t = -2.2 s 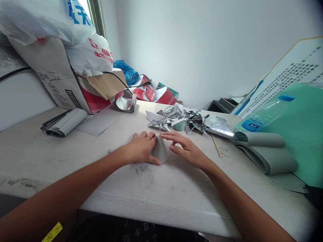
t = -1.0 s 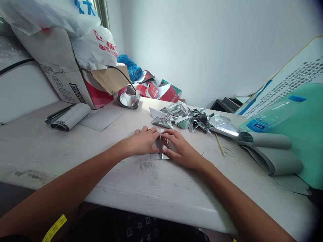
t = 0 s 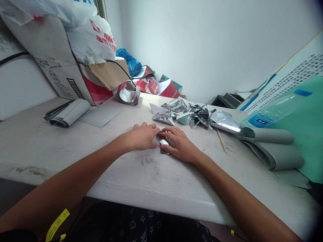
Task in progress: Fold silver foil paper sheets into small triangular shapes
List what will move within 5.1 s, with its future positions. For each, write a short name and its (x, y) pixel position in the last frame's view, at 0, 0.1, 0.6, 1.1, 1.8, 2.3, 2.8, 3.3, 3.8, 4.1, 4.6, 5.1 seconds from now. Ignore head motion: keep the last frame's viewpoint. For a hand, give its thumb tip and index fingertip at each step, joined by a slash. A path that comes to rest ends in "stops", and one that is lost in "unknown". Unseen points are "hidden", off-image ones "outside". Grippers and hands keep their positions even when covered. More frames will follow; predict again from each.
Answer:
left hand: (158, 144)/(157, 138) (159, 144)/(156, 138) (156, 141)/(155, 136) (152, 142)/(156, 136) (153, 141)/(155, 137) (148, 138)/(159, 140) (149, 136)/(160, 143) (162, 138)/(162, 143) (166, 142)/(159, 141) (166, 143)/(160, 142) stops
right hand: (161, 146)/(159, 138) (161, 146)/(159, 138) (160, 145)/(158, 137) (160, 145)/(158, 138) (159, 146)/(157, 138) (160, 146)/(159, 138) (164, 141)/(162, 134) (166, 144)/(164, 141) (165, 144)/(164, 142) (167, 142)/(163, 141) (166, 139)/(163, 142) (168, 138)/(162, 134)

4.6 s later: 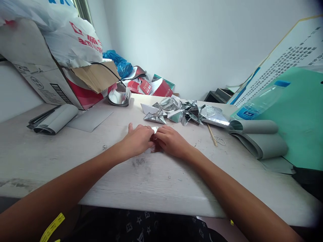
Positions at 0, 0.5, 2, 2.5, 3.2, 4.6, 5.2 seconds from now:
right hand: (157, 138)/(155, 142) (160, 137)/(154, 134) (161, 144)/(153, 134) (160, 149)/(153, 131) (161, 151)/(152, 131) unknown

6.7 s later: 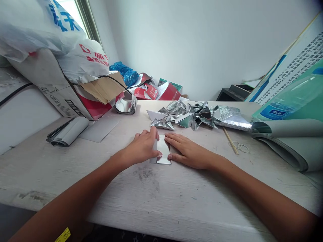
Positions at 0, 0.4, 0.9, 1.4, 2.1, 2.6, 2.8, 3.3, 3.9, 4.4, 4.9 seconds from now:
silver foil paper sheet: (162, 150) (163, 150) (163, 150) (162, 141) (169, 152) (170, 152) (167, 153) (170, 151) stops
left hand: (162, 154)/(157, 140) (162, 152)/(157, 141) (163, 150)/(158, 148) (159, 145)/(154, 148) (165, 150)/(162, 154) (163, 152)/(166, 153) (164, 155)/(166, 154) (165, 153)/(168, 152) (163, 151)/(167, 155) stops
right hand: (167, 158)/(164, 140) (167, 158)/(163, 143) (168, 156)/(163, 142) (170, 145)/(167, 143) (177, 150)/(177, 150) (177, 152)/(177, 145) (176, 149)/(175, 143) (178, 149)/(178, 144) (178, 147)/(181, 147) (180, 148)/(175, 142) (180, 147)/(182, 146)

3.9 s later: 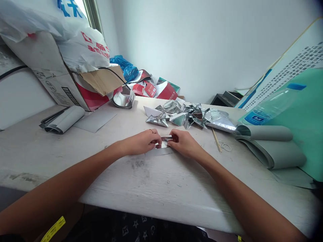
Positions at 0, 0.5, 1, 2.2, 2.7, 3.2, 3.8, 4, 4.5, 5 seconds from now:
left hand: (156, 144)/(159, 148) (156, 143)/(159, 145) (157, 143)/(159, 147) (158, 142)/(162, 139) (157, 143)/(164, 143) (157, 144)/(163, 145) (159, 142)/(160, 147) (159, 142)/(160, 147) (158, 143)/(161, 147) (158, 144)/(164, 142)
right hand: (170, 142)/(173, 142) (171, 143)/(168, 138) (171, 142)/(173, 141) (171, 141)/(170, 144) (169, 144)/(168, 146) (172, 143)/(169, 147) (169, 139)/(171, 141) (169, 138)/(173, 141) (170, 141)/(170, 142) (172, 142)/(170, 144)

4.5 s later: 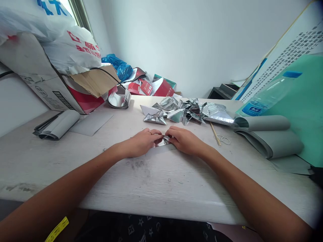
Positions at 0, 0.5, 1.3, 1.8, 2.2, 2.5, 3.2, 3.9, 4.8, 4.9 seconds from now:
left hand: (157, 142)/(160, 145) (157, 143)/(163, 140) (158, 143)/(161, 144) (158, 143)/(161, 145) (158, 143)/(160, 147) (157, 142)/(164, 143) (156, 141)/(160, 145) (155, 142)/(162, 147) (148, 143)/(166, 143) (148, 143)/(166, 143)
right hand: (169, 139)/(169, 140) (171, 140)/(169, 142) (171, 142)/(164, 143) (173, 142)/(165, 144) (173, 142)/(165, 144) (173, 141)/(165, 144) (171, 142)/(167, 144) (174, 143)/(166, 146) (176, 141)/(168, 137) (176, 141)/(168, 136)

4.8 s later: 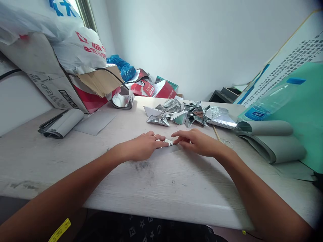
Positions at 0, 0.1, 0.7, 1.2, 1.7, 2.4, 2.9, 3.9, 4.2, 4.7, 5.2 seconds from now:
silver foil paper sheet: (167, 145) (167, 145) (166, 145) (167, 145) (166, 145) (158, 145) (162, 144) (163, 142) (162, 141) stops
left hand: (151, 144)/(169, 145) (151, 145)/(169, 145) (151, 144)/(169, 146) (155, 144)/(169, 146) (155, 144)/(168, 145) (154, 140)/(156, 143) (156, 140)/(155, 144) (162, 147)/(157, 145) (162, 142)/(158, 143) (160, 142)/(157, 143) (158, 140)/(157, 143)
right hand: (180, 143)/(172, 139) (179, 143)/(171, 138) (179, 143)/(169, 144) (181, 143)/(174, 149) (181, 142)/(173, 145) (180, 144)/(172, 141) (172, 152)/(171, 150) (170, 147)/(171, 147) (171, 146)/(170, 146) (165, 145)/(167, 144) (171, 143)/(167, 145)

